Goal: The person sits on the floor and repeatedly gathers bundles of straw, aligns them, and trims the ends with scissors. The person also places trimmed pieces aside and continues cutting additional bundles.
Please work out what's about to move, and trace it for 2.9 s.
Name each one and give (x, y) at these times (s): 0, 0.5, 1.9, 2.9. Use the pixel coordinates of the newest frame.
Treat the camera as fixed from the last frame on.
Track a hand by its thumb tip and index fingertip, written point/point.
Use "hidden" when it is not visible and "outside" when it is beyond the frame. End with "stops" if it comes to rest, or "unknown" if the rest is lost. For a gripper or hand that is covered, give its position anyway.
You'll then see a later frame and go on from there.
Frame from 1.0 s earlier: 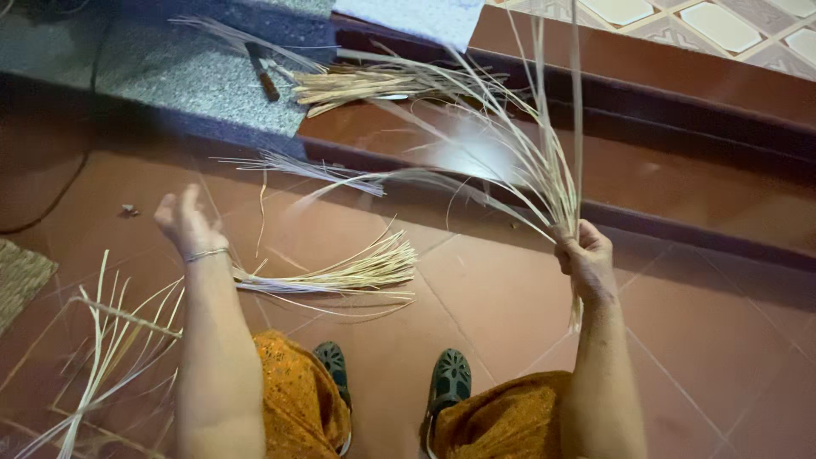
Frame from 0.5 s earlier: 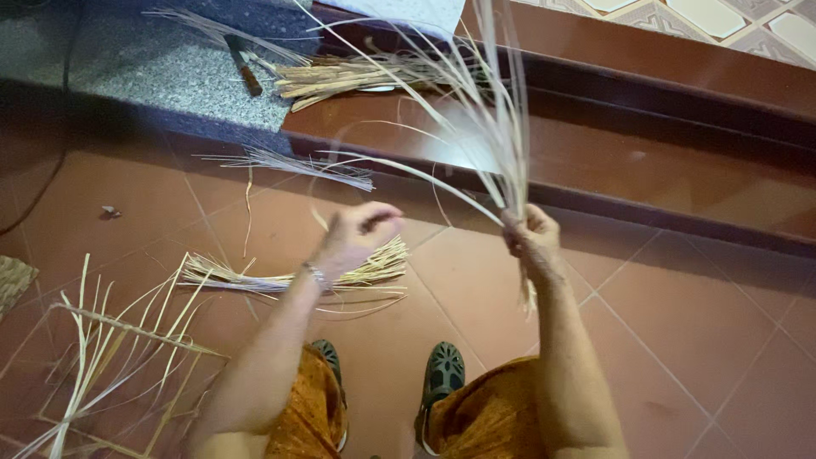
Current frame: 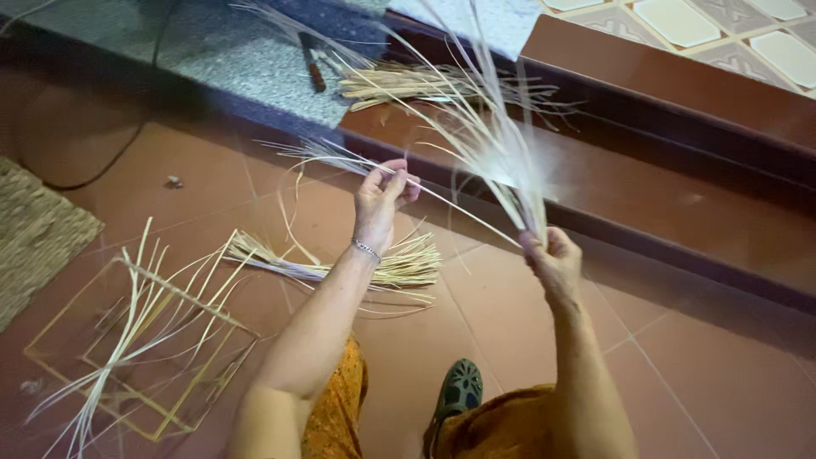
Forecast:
bundle of long pale straw strips: (527, 204) (530, 209) (467, 205) (504, 205)
left hand: (401, 172)/(403, 163) (374, 164)/(374, 150) (435, 202)/(435, 200) (418, 191)/(423, 179)
right hand: (527, 232)/(528, 237) (518, 237)/(518, 240) (459, 241)/(459, 240) (488, 239)/(486, 241)

